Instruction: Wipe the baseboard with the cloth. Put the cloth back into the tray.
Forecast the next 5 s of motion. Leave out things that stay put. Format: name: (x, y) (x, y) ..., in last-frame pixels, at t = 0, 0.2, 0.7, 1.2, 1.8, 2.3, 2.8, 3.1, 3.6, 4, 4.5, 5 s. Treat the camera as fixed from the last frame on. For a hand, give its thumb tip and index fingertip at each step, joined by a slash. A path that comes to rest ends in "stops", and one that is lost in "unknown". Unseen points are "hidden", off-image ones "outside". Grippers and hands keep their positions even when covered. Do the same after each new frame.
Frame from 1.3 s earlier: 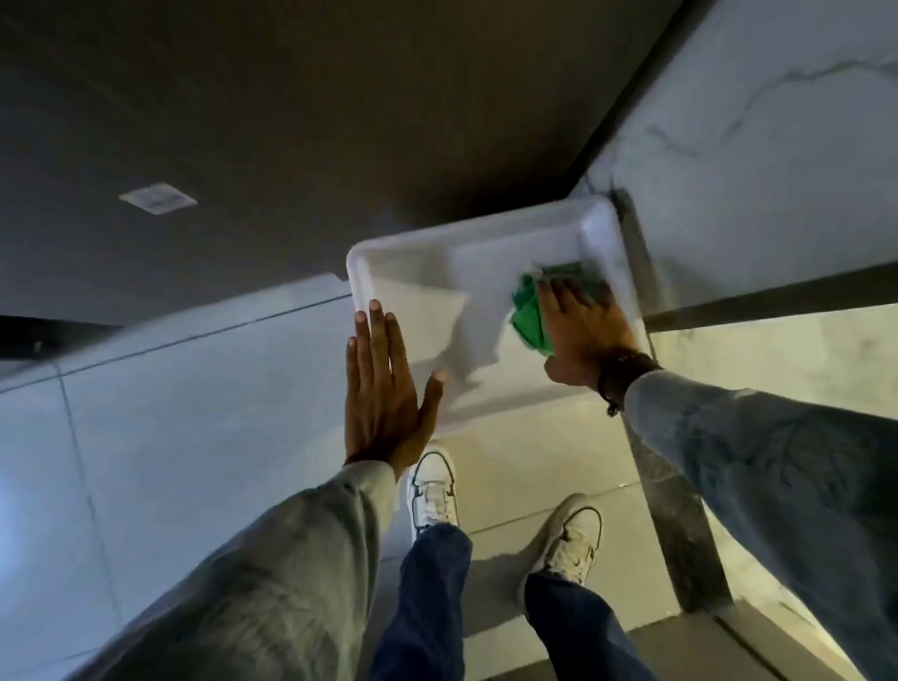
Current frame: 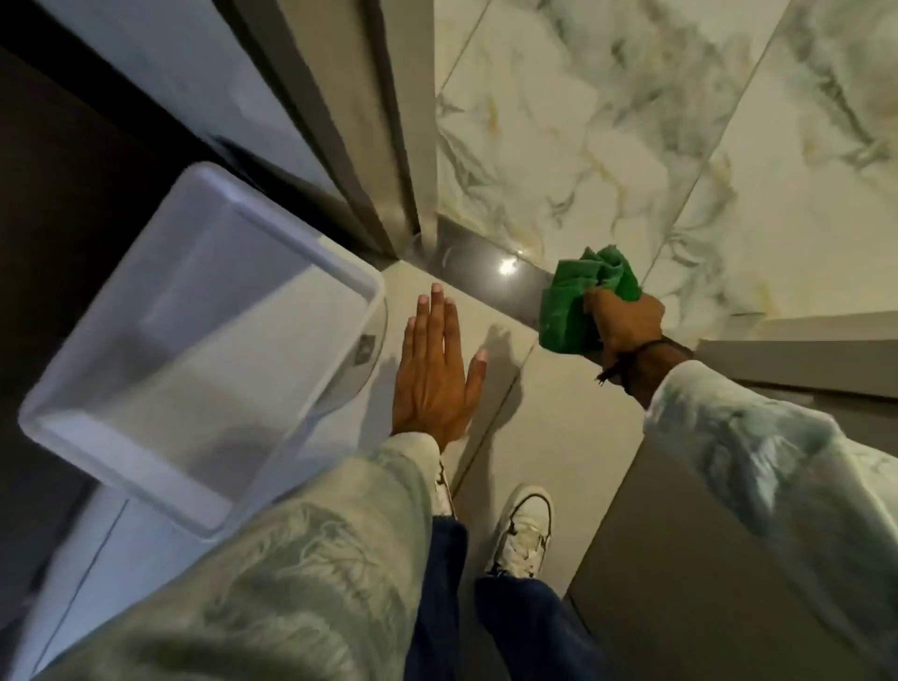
green cloth: (584, 299) (562, 288) (460, 261) (475, 250) (515, 270) (603, 321) (651, 350) (551, 295) (614, 335) (519, 283) (533, 347) (331, 248)
left hand: (482, 349)/(446, 295) (484, 337)/(451, 302) (441, 315)/(409, 297) (439, 315)/(408, 295) (441, 317)/(410, 296) (440, 317)/(408, 296) (440, 317)/(408, 297) (440, 316)/(408, 296) (440, 318)/(408, 298) (441, 317)/(410, 297) (454, 355)/(428, 318) (308, 395)/(252, 352)
right hand: (583, 297)/(593, 289) (558, 288)/(564, 286) (445, 266)/(471, 236) (460, 254)/(485, 228) (495, 269)/(526, 250) (589, 305)/(624, 312) (641, 336)/(668, 354) (533, 290)/(566, 274) (598, 321)/(634, 333) (493, 295)/(529, 269) (525, 339)/(536, 342) (315, 278)/(332, 253)

